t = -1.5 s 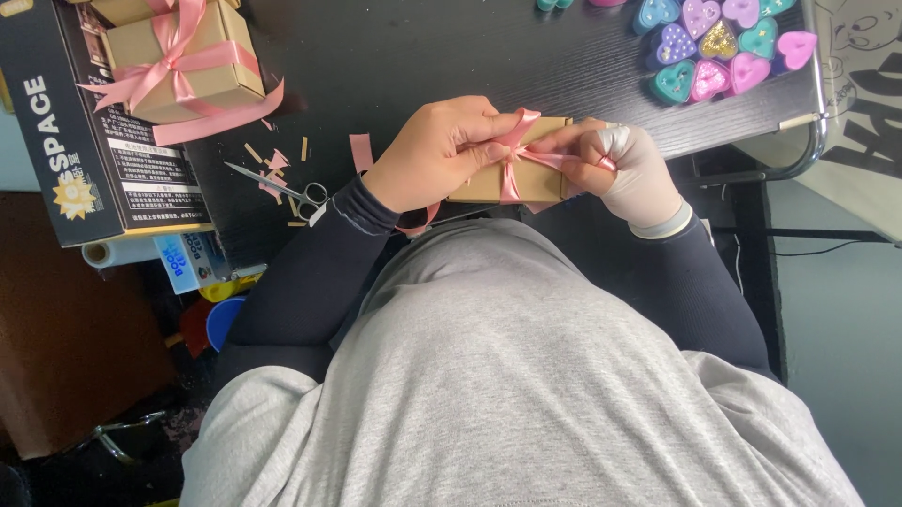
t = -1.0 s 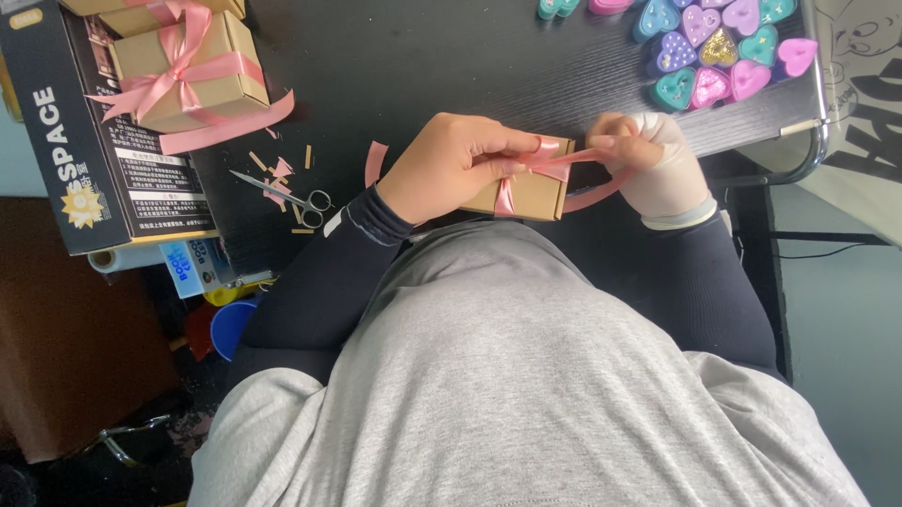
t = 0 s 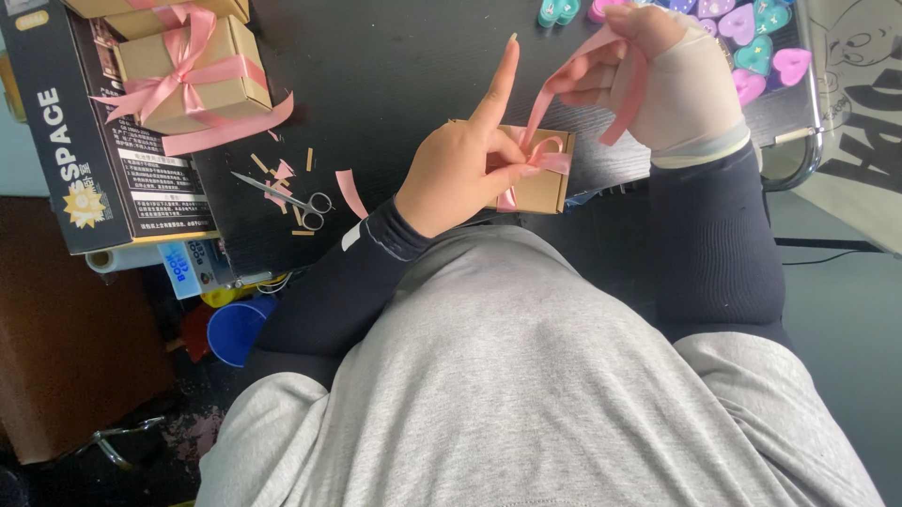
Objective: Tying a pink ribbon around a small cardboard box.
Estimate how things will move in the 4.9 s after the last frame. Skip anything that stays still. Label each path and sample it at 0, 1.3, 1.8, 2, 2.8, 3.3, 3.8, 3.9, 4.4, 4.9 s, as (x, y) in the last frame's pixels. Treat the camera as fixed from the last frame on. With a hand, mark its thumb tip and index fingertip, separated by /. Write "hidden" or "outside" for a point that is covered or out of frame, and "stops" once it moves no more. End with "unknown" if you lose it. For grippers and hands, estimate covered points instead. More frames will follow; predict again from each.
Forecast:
left hand: (538, 171)/(501, 47) (525, 151)/(542, 135) (541, 155)/(549, 88) (545, 156)/(539, 70) (536, 151)/(546, 143) (543, 154)/(549, 156) (538, 161)/(548, 133) (538, 162)/(541, 123) (527, 159)/(531, 111) (529, 165)/(533, 119)
right hand: (622, 12)/(600, 60) (517, 201)/(557, 175) (556, 139)/(546, 153) (555, 120)/(539, 134) (541, 159)/(547, 158) (533, 167)/(562, 153) (535, 159)/(582, 121) (528, 167)/(571, 121) (529, 161)/(540, 149) (538, 149)/(547, 127)

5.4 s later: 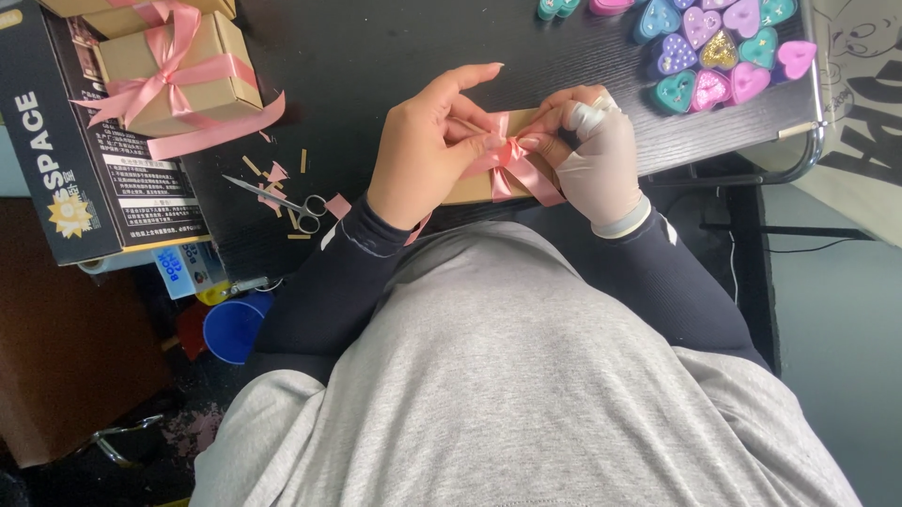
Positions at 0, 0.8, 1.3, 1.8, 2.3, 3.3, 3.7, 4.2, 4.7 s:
pink satin ribbon: (507, 149) (504, 140) (501, 139) (502, 151) (503, 155) (511, 165) (512, 167) (495, 163) (494, 158)
left hand: (496, 141)/(496, 72) (456, 140)/(456, 84) (461, 141)/(412, 124) (449, 132)/(438, 135) (446, 124)/(434, 134) (443, 119)/(416, 82) (470, 159)/(433, 116) (459, 178)/(424, 177) (452, 197)/(423, 214)
right hand: (527, 140)/(535, 135) (587, 121)/(587, 118) (551, 151)/(564, 137) (525, 116)/(537, 111) (544, 138)/(561, 127) (561, 152)/(598, 94) (555, 191)/(595, 146) (496, 174)/(505, 146) (495, 165)/(509, 144)

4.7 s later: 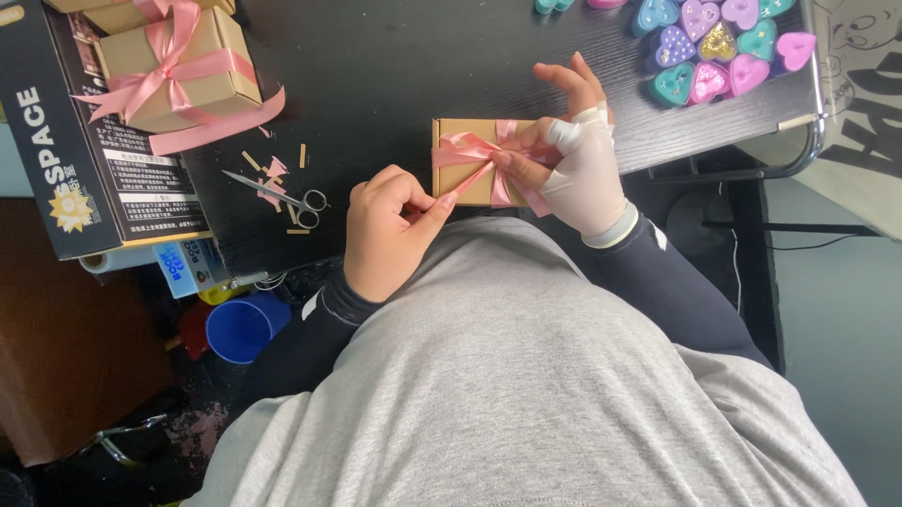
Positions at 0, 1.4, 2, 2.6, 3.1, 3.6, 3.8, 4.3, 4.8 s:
small cardboard box: (493, 163) (509, 168) (512, 170) (515, 166) (510, 160) (503, 152) (498, 148) stops
pink satin ribbon: (496, 158) (513, 159) (516, 163) (522, 159) (518, 155) (509, 145) (505, 143) (496, 141) (492, 143)
left hand: (454, 196)/(426, 213) (475, 132)/(451, 147) (475, 128)/(455, 137) (476, 129)/(461, 139) (518, 176)/(516, 161) (506, 179)/(513, 138) (499, 177)/(518, 140) (462, 140)/(450, 87) (458, 123)/(418, 58)
right hand: (497, 165)/(510, 143) (564, 135)/(589, 148) (579, 133)/(587, 124) (532, 195)/(610, 98) (537, 182)/(607, 122) (545, 193)/(581, 157) (547, 193)/(579, 155) (543, 196)/(568, 164) (543, 197)/(565, 172)

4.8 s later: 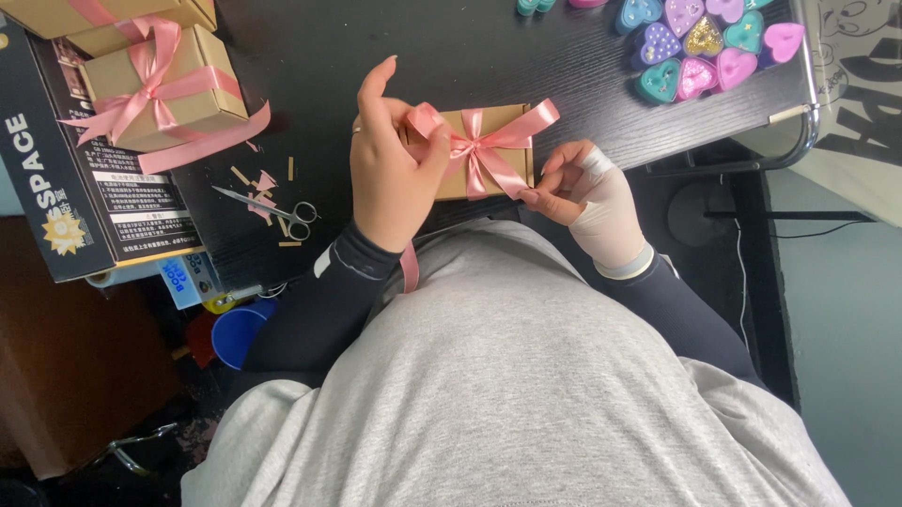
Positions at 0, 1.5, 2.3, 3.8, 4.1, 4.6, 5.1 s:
left hand: (439, 127)/(393, 64) (482, 169)/(475, 141) (488, 175)/(483, 148) (444, 192)/(418, 205) (430, 204)/(411, 218) (449, 180)/(383, 131) (449, 144)/(423, 157)
right hand: (528, 196)/(549, 170) (520, 192)/(546, 175) (534, 216)/(554, 189) (484, 169)/(487, 150) (485, 168)/(495, 154) (487, 170)/(495, 143) (520, 154)/(528, 139)

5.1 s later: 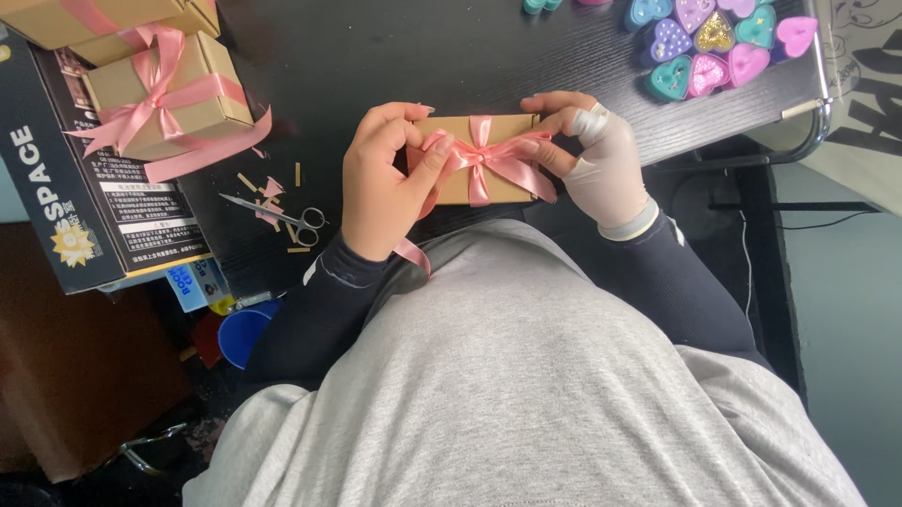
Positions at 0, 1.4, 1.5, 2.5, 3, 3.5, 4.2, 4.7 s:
small cardboard box: (478, 161) (478, 169) (473, 168) (473, 135) (486, 132) stops
pink satin ribbon: (481, 155) (484, 161) (480, 161) (485, 124) (501, 127) (509, 130) (499, 131) (500, 126)
left hand: (449, 142)/(423, 155) (431, 128)/(422, 120) (421, 128)/(387, 104) (441, 172)/(436, 155) (498, 151)/(487, 114) (495, 157)/(504, 132) (497, 138)/(490, 123) (500, 118)/(487, 116)
right hand: (521, 152)/(530, 136) (503, 106)/(523, 96) (512, 111)/(539, 72) (521, 158)/(542, 119) (545, 108)/(562, 138) (547, 119)/(563, 149) (513, 188)/(540, 132) (539, 133)/(558, 152)

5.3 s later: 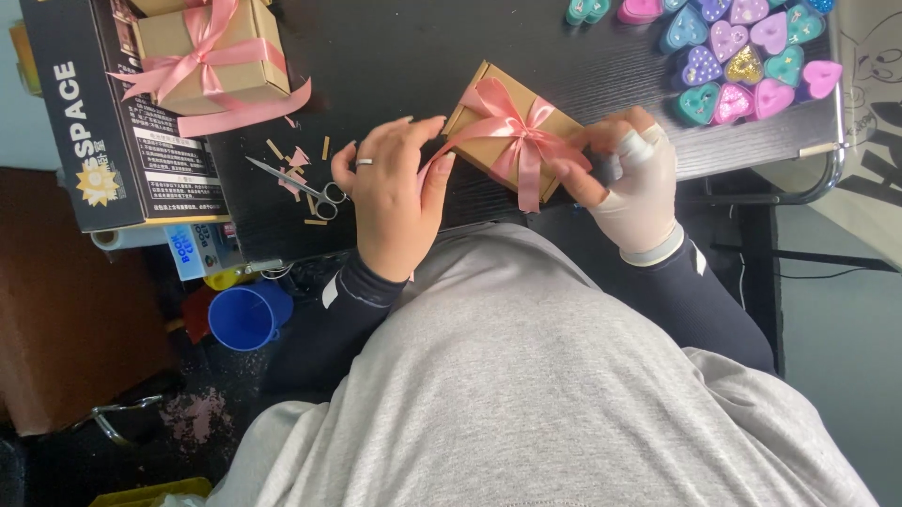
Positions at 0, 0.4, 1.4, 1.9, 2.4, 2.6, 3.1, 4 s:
pink satin ribbon: (524, 132) (529, 115) stops
small metal scissors: (304, 189) (304, 189) (307, 203) (320, 191) (306, 172) (304, 160) (495, 226) (545, 206)
left hand: (450, 155)/(439, 125) (443, 208)/(446, 205) (332, 193)/(331, 195) (332, 191)/(333, 194) (335, 203)/(331, 184) (346, 201)/(347, 203) (528, 270)/(521, 279) (534, 260)/(546, 252)
right hand: (562, 155)/(590, 141) (544, 137)/(553, 106) (562, 124)/(577, 83) (576, 112)/(582, 86) (600, 108)/(609, 78) (642, 115)/(653, 110) (528, 244)/(523, 239) (548, 243)/(535, 240)

